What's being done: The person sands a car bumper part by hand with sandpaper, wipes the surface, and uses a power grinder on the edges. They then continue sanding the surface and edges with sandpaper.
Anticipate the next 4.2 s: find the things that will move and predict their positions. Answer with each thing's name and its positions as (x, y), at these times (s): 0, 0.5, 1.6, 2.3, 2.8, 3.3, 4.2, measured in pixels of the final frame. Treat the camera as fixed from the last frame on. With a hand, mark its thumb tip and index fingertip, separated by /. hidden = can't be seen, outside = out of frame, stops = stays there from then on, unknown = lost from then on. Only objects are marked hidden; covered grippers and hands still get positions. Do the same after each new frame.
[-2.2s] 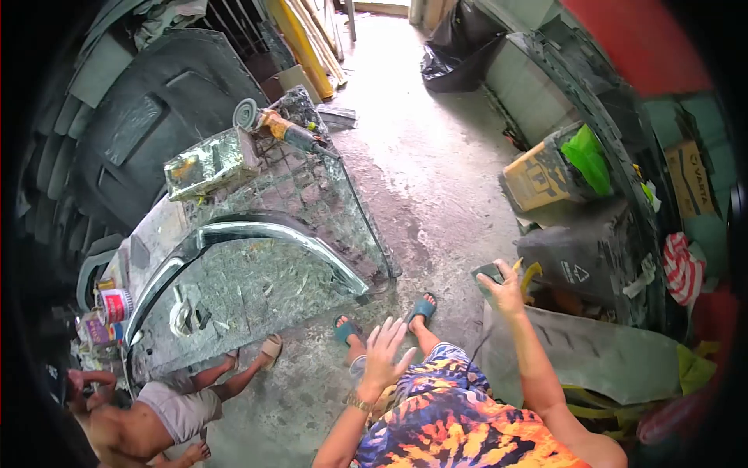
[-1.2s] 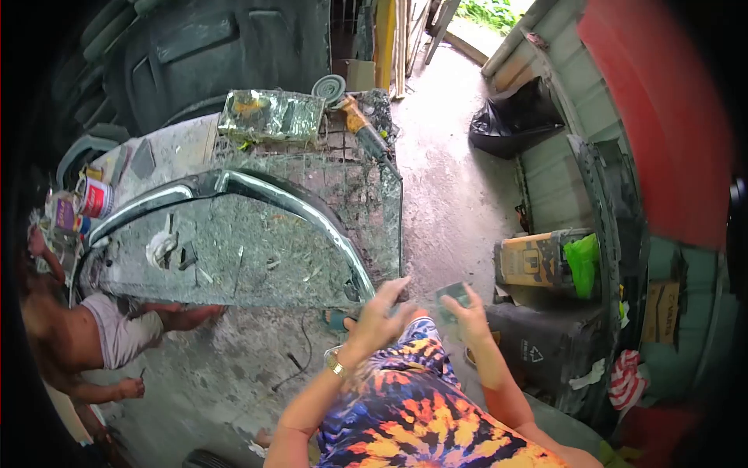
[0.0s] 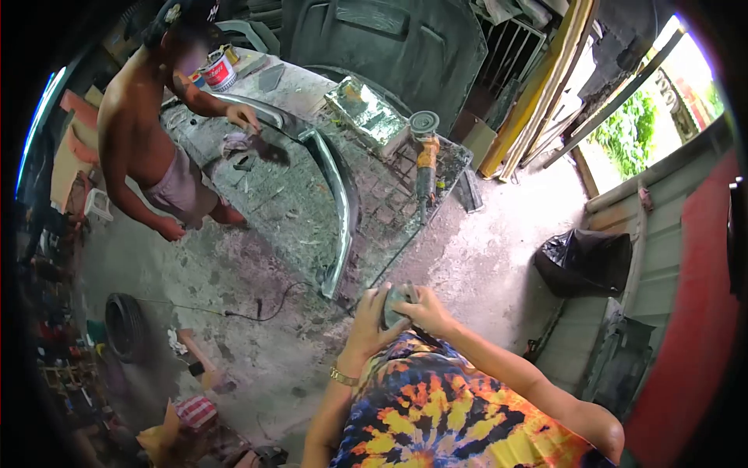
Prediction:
grey folded sandpaper: (396, 305) (344, 299) (377, 213) (381, 213) (366, 226) (363, 238) (351, 247)
left hand: (408, 321)/(387, 282) (316, 304)/(331, 276) (386, 213)/(356, 207) (332, 222)/(309, 216) (369, 238)/(358, 233) (360, 252)/(348, 243) (353, 256)/(347, 252)
right hand: (391, 300)/(394, 304) (358, 279)/(348, 261) (378, 217)/(372, 208) (378, 221)/(373, 216) (378, 235)/(365, 226) (366, 234)/(357, 221) (360, 258)/(348, 246)

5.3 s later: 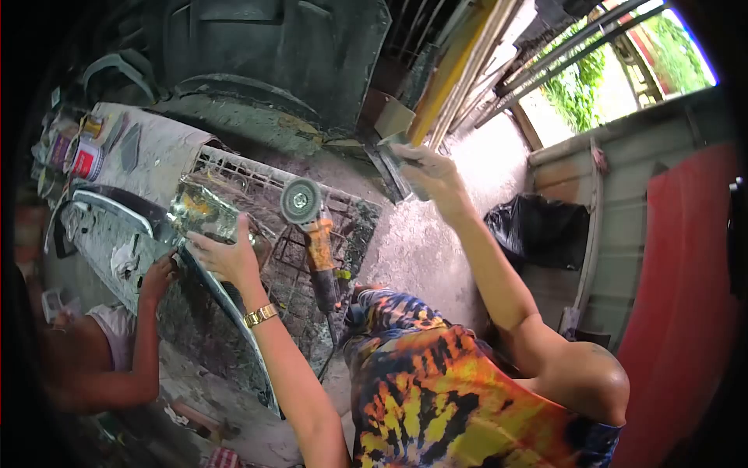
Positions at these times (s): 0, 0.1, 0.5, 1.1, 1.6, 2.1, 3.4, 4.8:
grey folded sandpaper: (404, 164) (455, 180) (486, 197) (426, 81) (379, 69) (421, 74) (238, 170) (150, 145)
orange and black angle grinder: (318, 246) (318, 246) (319, 245) (336, 272) (268, 463) (174, 339) (186, 314) (186, 314)
shiny foil-wrapped box: (214, 216) (214, 216) (214, 216) (214, 216) (214, 216) (214, 216) (223, 212) (166, 164)
left hand: (241, 213)/(189, 231) (247, 234)/(206, 238) (336, 263)/(307, 263) (358, 288)/(332, 293) (288, 462)/outside (186, 350)/(171, 351) (222, 231)/(209, 242) (273, 409)/(283, 422)
right hand: (399, 168)/(396, 147) (452, 180)/(447, 161) (485, 194)/(479, 175) (423, 80)/(412, 70) (376, 71)/(365, 61) (413, 73)/(405, 58) (228, 170)/(222, 171) (155, 148)/(147, 156)

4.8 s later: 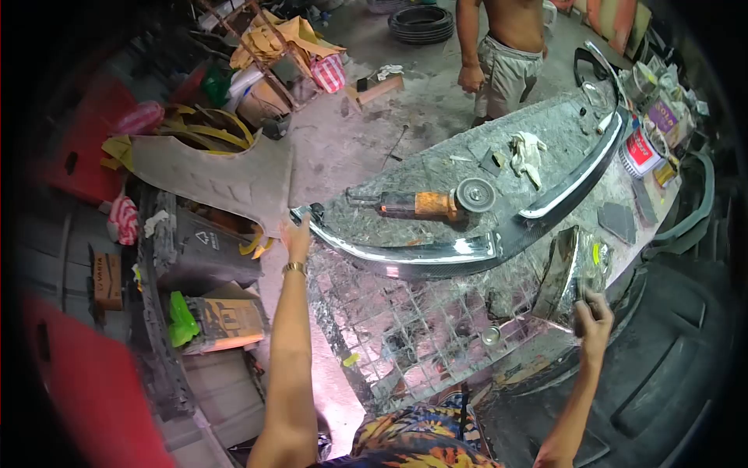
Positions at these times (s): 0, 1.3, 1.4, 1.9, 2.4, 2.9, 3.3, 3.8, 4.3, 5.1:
grey folded sandpaper: (586, 300) (353, 253) (345, 250) (343, 250) (343, 251) (346, 253) (338, 242) (339, 246) (343, 252) (337, 245)
right hand: (578, 304)/(581, 288) (360, 265)/(342, 250) (354, 264)/(336, 249) (352, 263)/(333, 245) (352, 264)/(333, 246) (349, 264)/(332, 248) (342, 255)/(331, 245) (347, 259)/(332, 247) (351, 262)/(335, 250) (342, 257)/(335, 247)

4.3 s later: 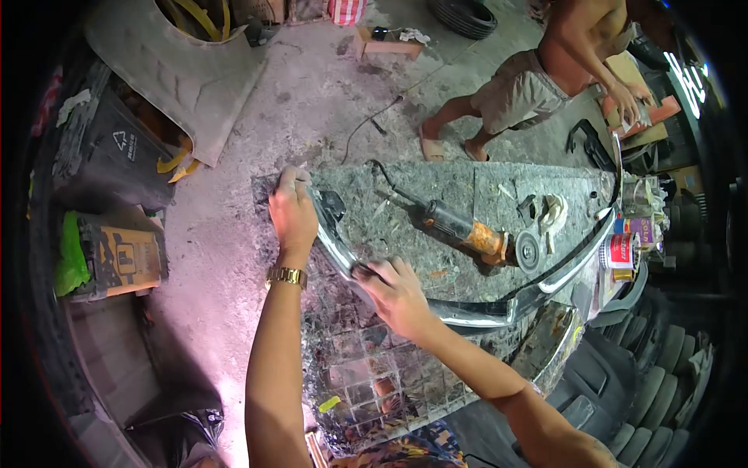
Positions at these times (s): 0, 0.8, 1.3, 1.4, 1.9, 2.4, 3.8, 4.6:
grey folded sandpaper: (366, 273) (360, 260) (371, 276) (363, 269) (368, 278) (364, 266) (361, 268) (383, 282)
right hand: (372, 290)/(358, 269) (362, 280)/(358, 263) (372, 293)/(361, 272) (365, 288)/(356, 265) (362, 292)/(356, 270) (371, 286)/(362, 267) (366, 290)/(355, 268) (384, 302)/(372, 279)

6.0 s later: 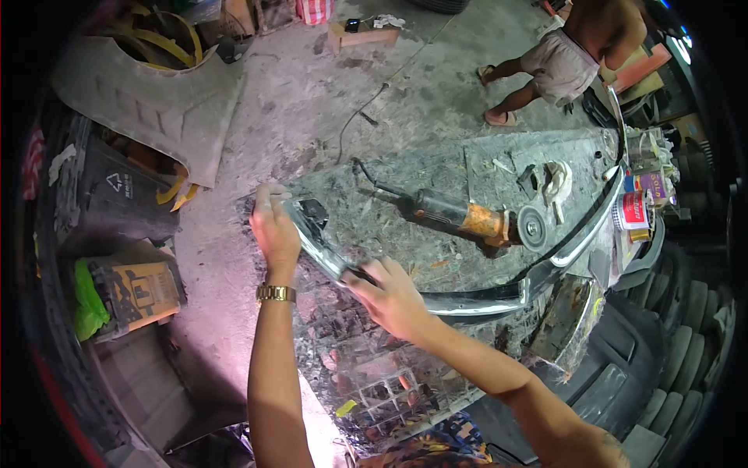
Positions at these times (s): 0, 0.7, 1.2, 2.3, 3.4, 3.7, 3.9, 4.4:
grey folded sandpaper: (358, 276) (360, 280) (475, 278) (540, 309) outside outside outside (425, 459)
left hand: (273, 194)/(281, 188) (271, 194)/(280, 184) (294, 256)/(297, 224) (362, 317)/(377, 289) outside outside outside/(368, 465) (409, 465)/(383, 443)
right hand: (360, 290)/(348, 275) (359, 297)/(352, 281) (463, 279)/(463, 268) (535, 313)/(532, 303) outside outside outside (460, 458)/(455, 452)

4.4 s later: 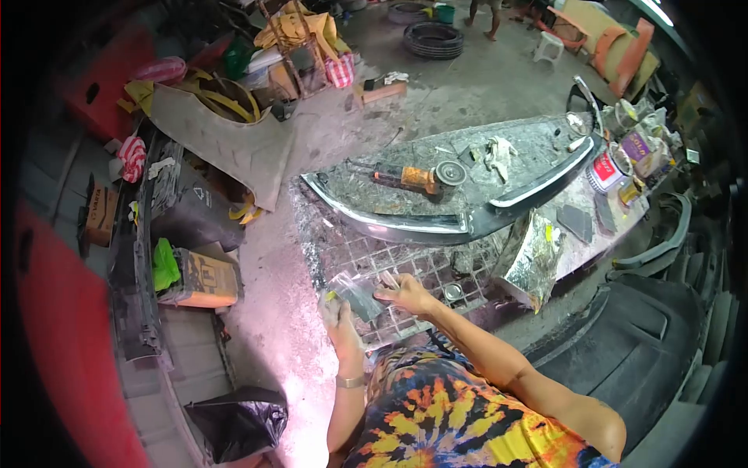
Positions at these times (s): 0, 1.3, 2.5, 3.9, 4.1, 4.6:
grey folded sandpaper: (356, 297) (419, 246) (432, 207) (356, 190) (347, 196) (336, 196)
left hand: (345, 299)/(335, 289) (413, 237)/(402, 227) (438, 222)/(419, 209) (336, 207)/(319, 205) (323, 198)/(313, 197) (307, 180)/(297, 173)
right hand: (376, 291)/(377, 293) (428, 240)/(423, 217) (451, 214)/(433, 209) (354, 197)/(352, 190) (346, 202)/(345, 195) (338, 206)/(331, 200)

